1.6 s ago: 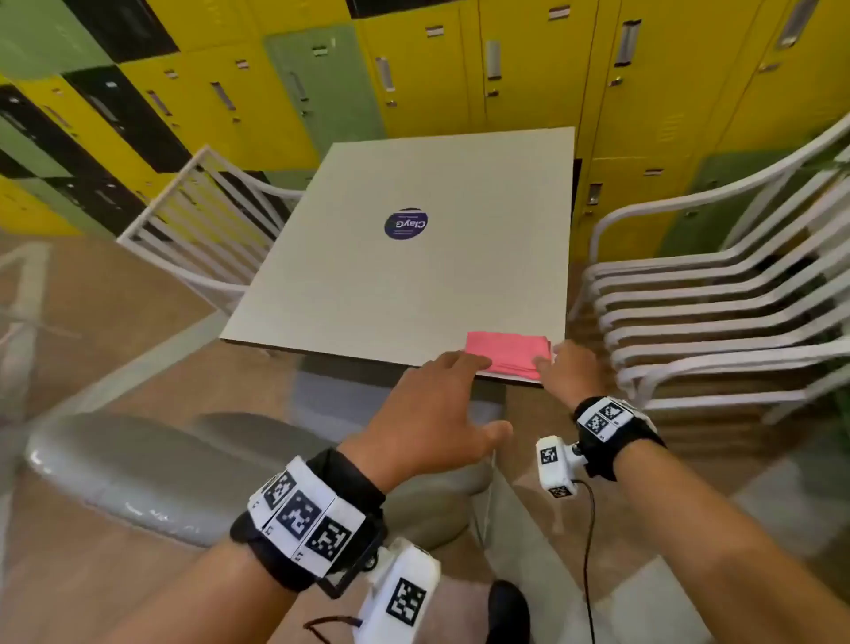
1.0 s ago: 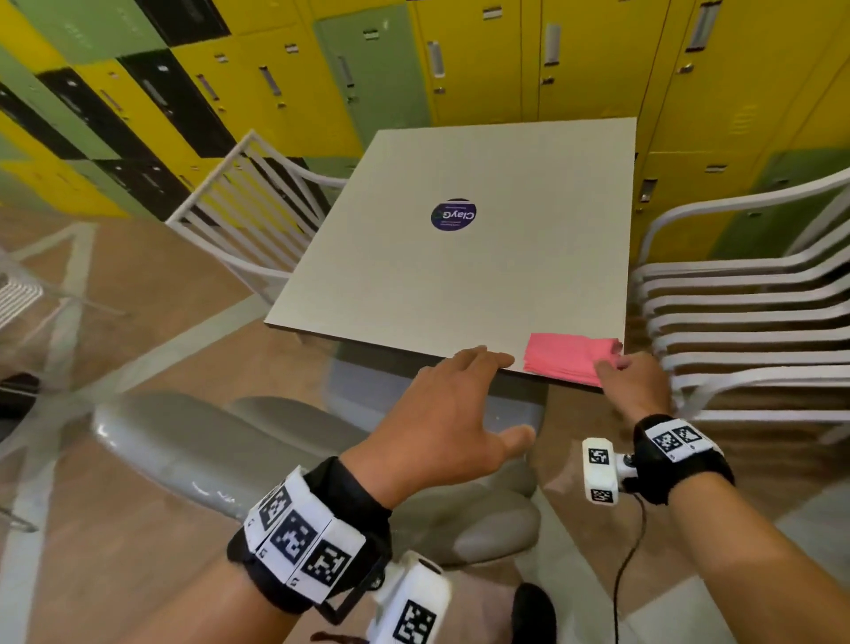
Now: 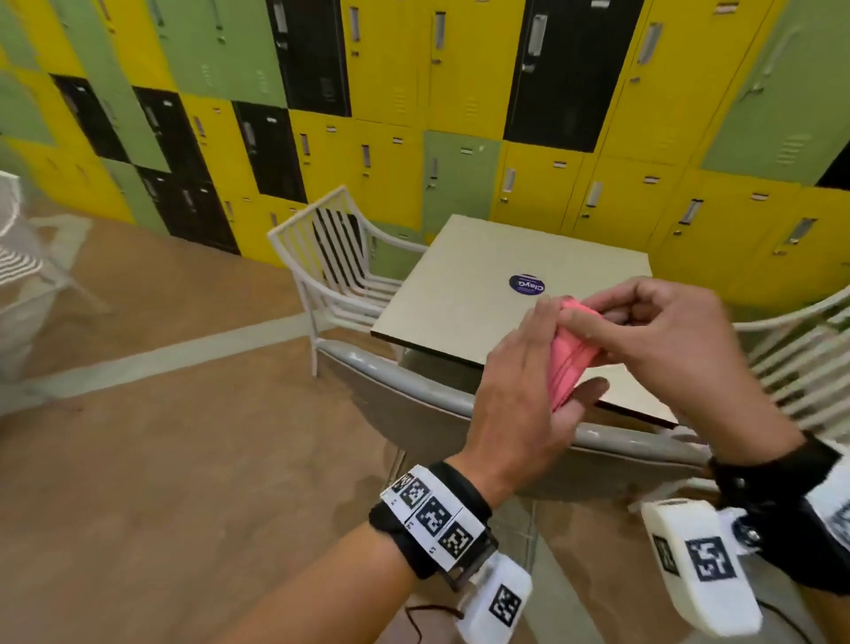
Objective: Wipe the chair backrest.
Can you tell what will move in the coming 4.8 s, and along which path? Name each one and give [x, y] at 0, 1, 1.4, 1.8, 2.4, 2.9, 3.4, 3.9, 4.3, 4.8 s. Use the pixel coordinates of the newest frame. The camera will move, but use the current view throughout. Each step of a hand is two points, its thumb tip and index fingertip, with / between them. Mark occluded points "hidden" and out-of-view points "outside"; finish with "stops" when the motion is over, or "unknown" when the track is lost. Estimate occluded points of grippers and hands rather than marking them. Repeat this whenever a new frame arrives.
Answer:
pink cloth: [571, 352] [306, 290] [312, 297] [288, 276] [414, 302] [498, 353] [534, 335] [615, 380] [469, 330] [658, 397]
left hand: [602, 386]/[555, 299] [336, 314]/[345, 323] [405, 348]/[418, 360] [325, 302]/[328, 325] [445, 334]/[456, 352] [472, 363]/[466, 379] [475, 331]/[480, 358] [591, 398]/[572, 406] [449, 323]/[444, 341] [601, 403]/[583, 411]
right hand: [564, 319]/[581, 315] [394, 331]/[401, 333] [414, 312]/[423, 315] [448, 340]/[457, 344] [544, 391]/[552, 389] [573, 419]/[576, 410] [630, 430]/[633, 419] [655, 440]/[663, 429] [671, 452]/[676, 440] [692, 464]/[697, 447]

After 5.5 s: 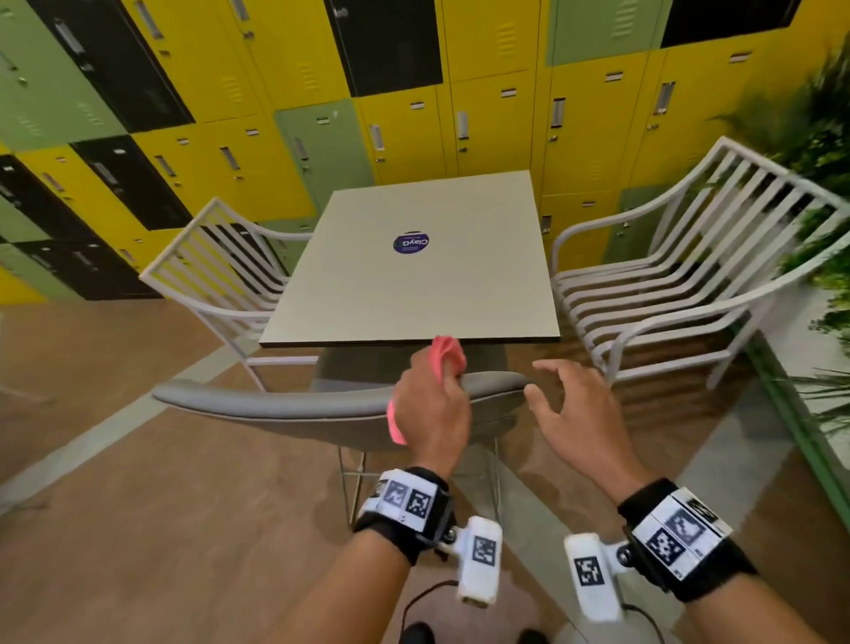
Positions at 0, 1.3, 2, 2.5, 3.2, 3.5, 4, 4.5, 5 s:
pink cloth: [444, 360] [466, 355] [472, 406] [425, 437] [481, 420] [458, 429] [410, 441] [330, 453] [307, 443]
left hand: [445, 358]/[446, 363] [483, 349]/[480, 335] [511, 413]/[511, 389] [450, 425]/[460, 404] [512, 400]/[516, 393] [489, 413]/[495, 401] [431, 428]/[445, 408] [349, 439]/[366, 419] [324, 432]/[343, 407]
right hand: [530, 385]/[535, 362] [618, 395]/[619, 376] [551, 411]/[546, 387] [515, 408]/[508, 383] [523, 403]/[513, 381] [518, 403]/[511, 381] [485, 402]/[494, 374] [442, 412]/[454, 381] [394, 412]/[400, 370]

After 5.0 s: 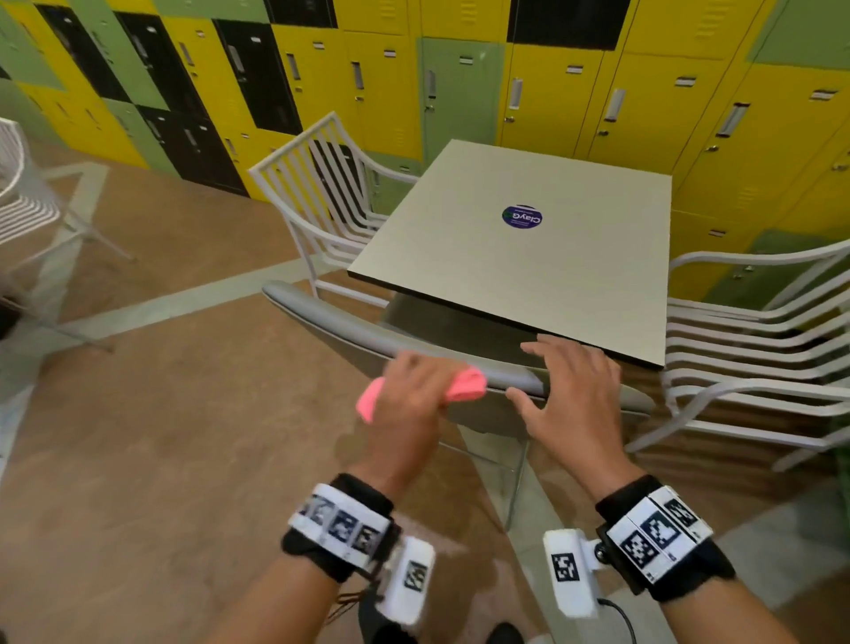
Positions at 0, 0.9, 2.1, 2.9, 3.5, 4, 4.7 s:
pink cloth: [421, 392] [459, 386] [614, 430] [565, 425] [349, 348] [366, 344] [327, 338]
left hand: [442, 387]/[466, 369] [459, 391]/[451, 385] [628, 422]/[624, 407] [581, 420]/[578, 409] [363, 354]/[356, 357] [372, 351]/[354, 355] [329, 340]/[325, 344]
right hand: [510, 391]/[528, 350] [511, 393]/[532, 360] [691, 432]/[693, 390] [630, 411]/[633, 393] [445, 377]/[464, 351] [417, 370]/[436, 336] [415, 368]/[419, 326]

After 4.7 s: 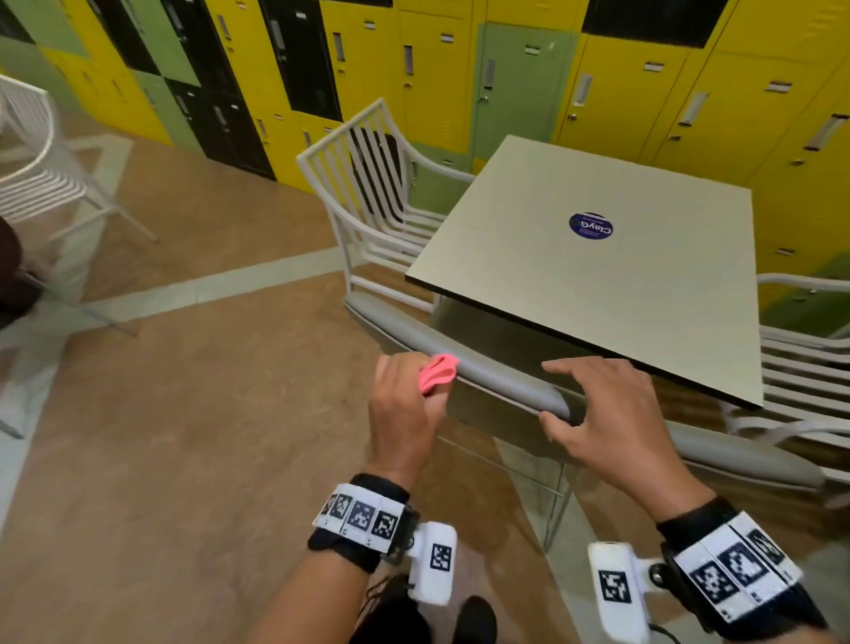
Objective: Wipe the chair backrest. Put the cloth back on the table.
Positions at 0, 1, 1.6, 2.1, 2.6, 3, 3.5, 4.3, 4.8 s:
pink cloth: [437, 373] [396, 357] [356, 327] [322, 298] [336, 266] [428, 299] [617, 389] outside outside
left hand: [441, 377]/[434, 380] [407, 355]/[394, 350] [373, 327]/[358, 324] [341, 298]/[326, 301] [348, 259]/[359, 278] [448, 274]/[454, 307] [683, 380]/[653, 390] outside outside
right hand: [542, 416]/[544, 366] [428, 364]/[428, 312] [384, 337]/[403, 296] [385, 338]/[399, 297] [379, 341]/[400, 307] [469, 374]/[503, 355] [757, 512]/[753, 473] outside outside

